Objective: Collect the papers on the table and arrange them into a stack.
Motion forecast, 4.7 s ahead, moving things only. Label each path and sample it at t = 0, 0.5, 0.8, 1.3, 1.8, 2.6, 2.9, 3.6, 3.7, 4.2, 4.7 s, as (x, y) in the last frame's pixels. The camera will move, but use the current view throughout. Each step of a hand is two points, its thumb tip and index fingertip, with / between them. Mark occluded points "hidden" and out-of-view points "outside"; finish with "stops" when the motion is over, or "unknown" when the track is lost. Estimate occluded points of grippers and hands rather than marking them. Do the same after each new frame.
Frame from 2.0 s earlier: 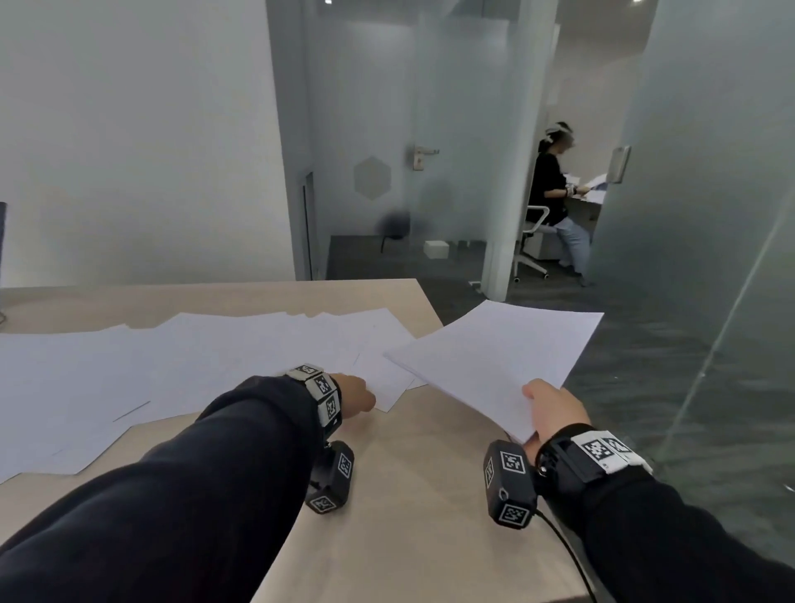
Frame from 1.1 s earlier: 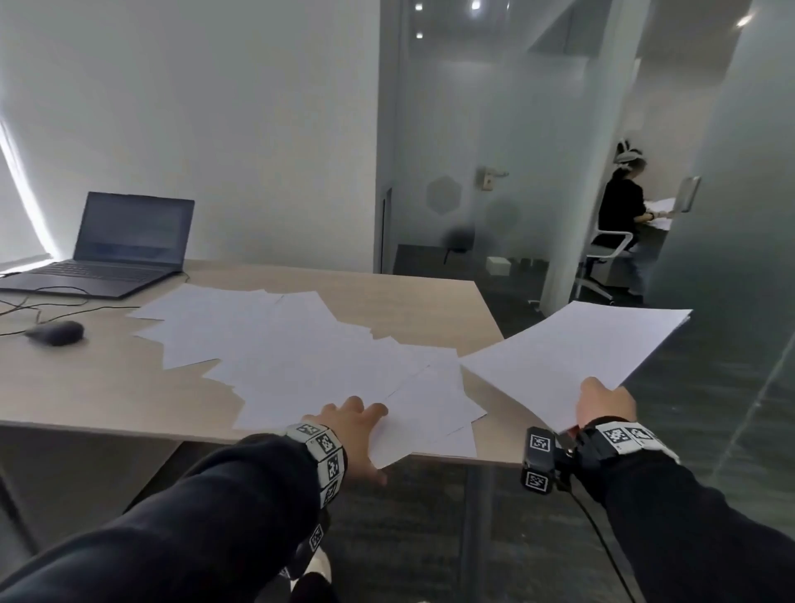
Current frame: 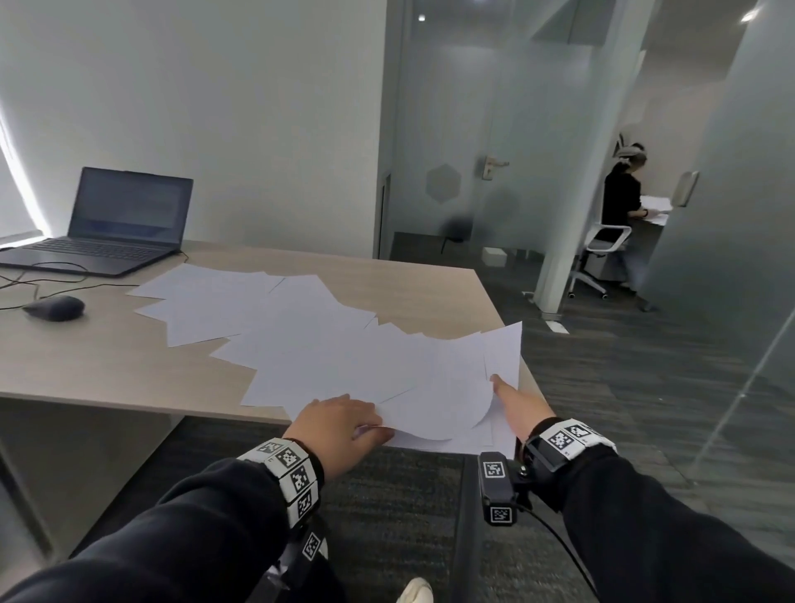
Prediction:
stack of white papers: (487, 392) (445, 404) (449, 398) (438, 400) (449, 397) (431, 390) (454, 384) (421, 394) (422, 395) (414, 391) (409, 393)
white paper sheet: (429, 400) (398, 370) (418, 402) hidden hidden hidden hidden hidden hidden hidden hidden
white paper sheet: hidden hidden hidden (364, 364) (366, 382) hidden hidden hidden hidden hidden hidden
white paper sheet: hidden hidden hidden hidden hidden (297, 364) (297, 367) (383, 388) (387, 385) hidden hidden
left hand: (388, 426)/(377, 434) (343, 390)/(351, 395) (338, 422)/(364, 427) (350, 437)/(330, 386) (315, 413)/(324, 409) (354, 456)/(338, 378) (292, 412)/(303, 394) (391, 431)/(391, 423) (404, 448)/(397, 419) (395, 442)/(386, 398) (343, 386)/(320, 353)
right hand: (491, 375)/(496, 401) (484, 386)/(484, 402) (491, 403)/(493, 415) (475, 408)/(474, 408) (488, 406)/(487, 415) (471, 415)/(470, 412) (504, 408)/(507, 404) (453, 400)/(446, 412) (459, 402)/(452, 411) (446, 395)/(444, 407) (440, 412)/(440, 409)

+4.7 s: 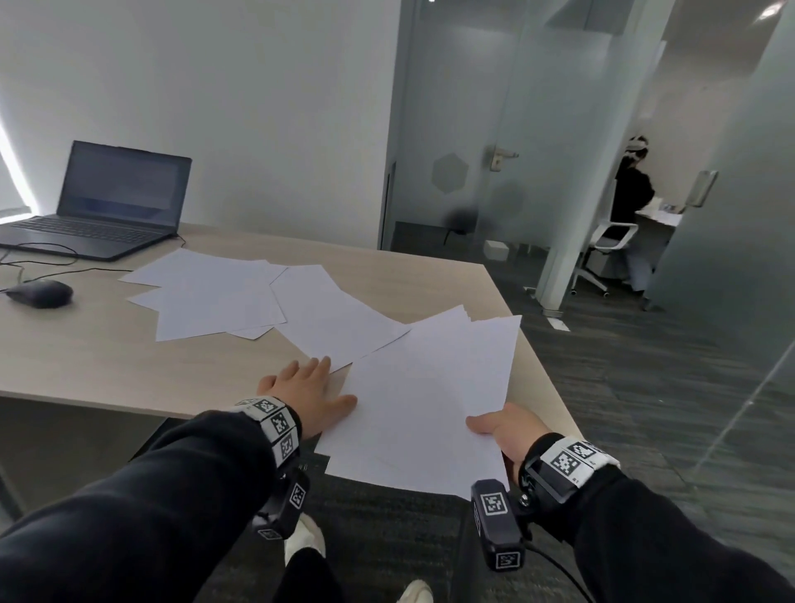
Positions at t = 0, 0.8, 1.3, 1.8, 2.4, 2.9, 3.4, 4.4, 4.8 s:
stack of white papers: (425, 400) (416, 407) (403, 406) (387, 400) (399, 362) (412, 316) (415, 307) (521, 348) (546, 362)
white paper sheet: (340, 327) (319, 340) (377, 401) hidden hidden hidden hidden hidden hidden
loose white paper sheets: (221, 295) (221, 295) (221, 295) (221, 295) (221, 295) (221, 295) (234, 283) (257, 356) (267, 374)
left hand: (354, 391)/(328, 353) (348, 408)/(339, 376) (337, 440)/(333, 421) (319, 409)/(302, 361) (277, 372)/(281, 358) (261, 309)/(268, 311) (296, 315)/(292, 319) (343, 428)/(310, 407) (351, 425)/(349, 395)
right hand: (459, 423)/(458, 419) (464, 427)/(464, 422) (457, 394)/(452, 406) (430, 416)/(427, 409) (448, 395)/(443, 383) (429, 343)/(431, 343) (435, 335)/(433, 342) (536, 385)/(537, 378) (578, 402)/(572, 383)

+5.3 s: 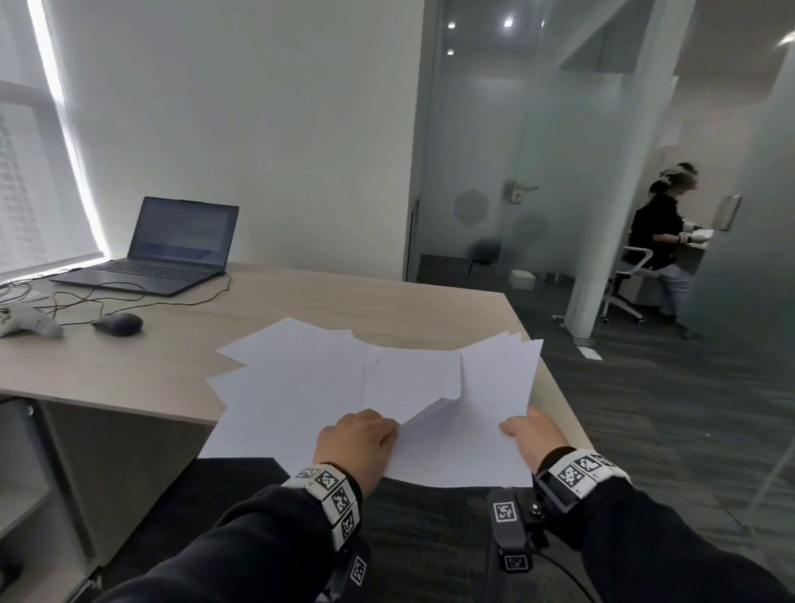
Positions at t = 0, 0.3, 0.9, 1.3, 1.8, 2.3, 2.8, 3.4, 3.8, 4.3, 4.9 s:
stack of white papers: (472, 416) (449, 412) (436, 410) (429, 413) (440, 413) (435, 419) (428, 415) (428, 418) (426, 419) (420, 421) (421, 425)
loose white paper sheets: (317, 398) (314, 394) (313, 380) (305, 362) (314, 365) (314, 365) (314, 365) (314, 365) (314, 365) (314, 365) (287, 369)
left hand: (391, 426)/(395, 435) (411, 446)/(418, 444) (331, 459)/(330, 444) (306, 383)/(308, 403) (378, 449)/(408, 444) (373, 425)/(353, 454) (418, 472)/(405, 458) (337, 459)/(381, 440) (364, 445)/(401, 435) (357, 413)/(349, 385) (322, 424)/(319, 389)
right hand: (506, 428)/(501, 421) (468, 412)/(468, 412) (482, 426)/(482, 428) (476, 428)/(483, 431) (484, 418)/(487, 431) (484, 424)/(488, 430) (483, 423)/(487, 431) (486, 428)/(493, 431) (481, 421)/(487, 427) (476, 442)/(472, 433) (482, 444)/(471, 431)

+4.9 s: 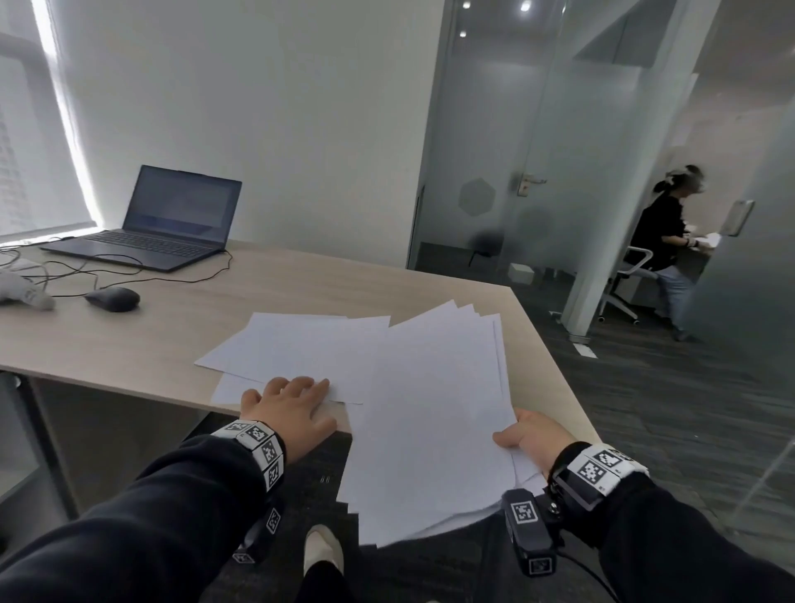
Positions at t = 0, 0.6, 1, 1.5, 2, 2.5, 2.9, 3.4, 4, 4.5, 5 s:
stack of white papers: (432, 420) (478, 407) (453, 423) (456, 421) (451, 424) (447, 430) (453, 359) (473, 289) (477, 296) (474, 299) (477, 306)
loose white paper sheets: (298, 357) (266, 372) (387, 395) (411, 401) (401, 400) hidden hidden hidden hidden hidden hidden
left hand: (331, 416)/(328, 379) (277, 395)/(295, 391) (417, 416)/(393, 416) (435, 443)/(416, 445) (327, 439)/(355, 441) (359, 459)/(404, 443) (387, 373)/(369, 365) (416, 329)/(415, 310) (445, 264)/(426, 240) (416, 180)/(421, 217) (425, 195)/(427, 217)
right hand: (497, 443)/(484, 429) (525, 436)/(529, 433) (484, 443)/(481, 435) (491, 443)/(486, 434) (493, 447)/(489, 439) (487, 444)/(479, 439) (499, 409)/(496, 388) (506, 344)/(508, 332) (522, 260)/(526, 256) (562, 196)/(545, 235) (558, 208)/(553, 236)

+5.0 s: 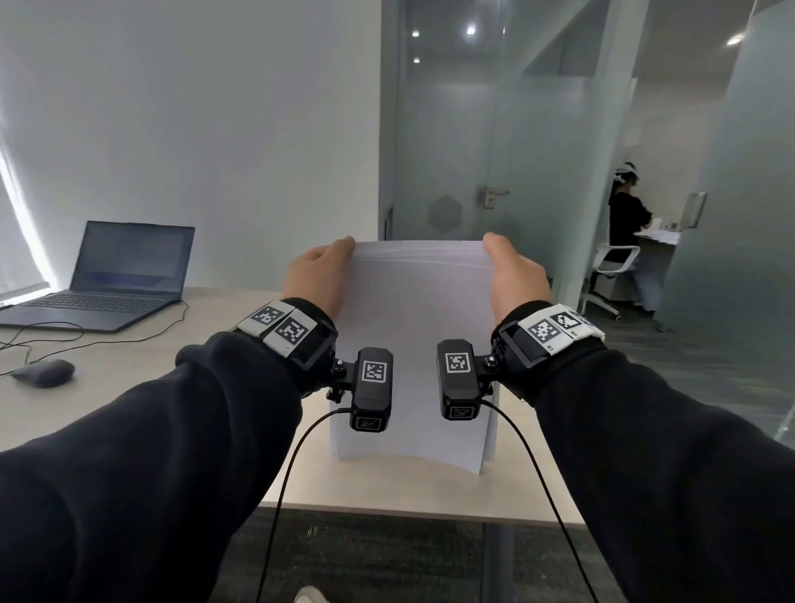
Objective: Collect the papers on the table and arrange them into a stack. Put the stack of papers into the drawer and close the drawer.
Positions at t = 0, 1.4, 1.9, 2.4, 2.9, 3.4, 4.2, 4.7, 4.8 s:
stack of white papers: (416, 348) (423, 362) (398, 383) (146, 534) outside hidden hidden hidden hidden
left hand: (346, 236)/(352, 258) (386, 394)/(374, 381) (354, 429)/(340, 423) outside unknown
right hand: (486, 236)/(487, 265) (454, 383)/(456, 374) (428, 414)/(431, 418) (208, 542)/(221, 536) outside unknown

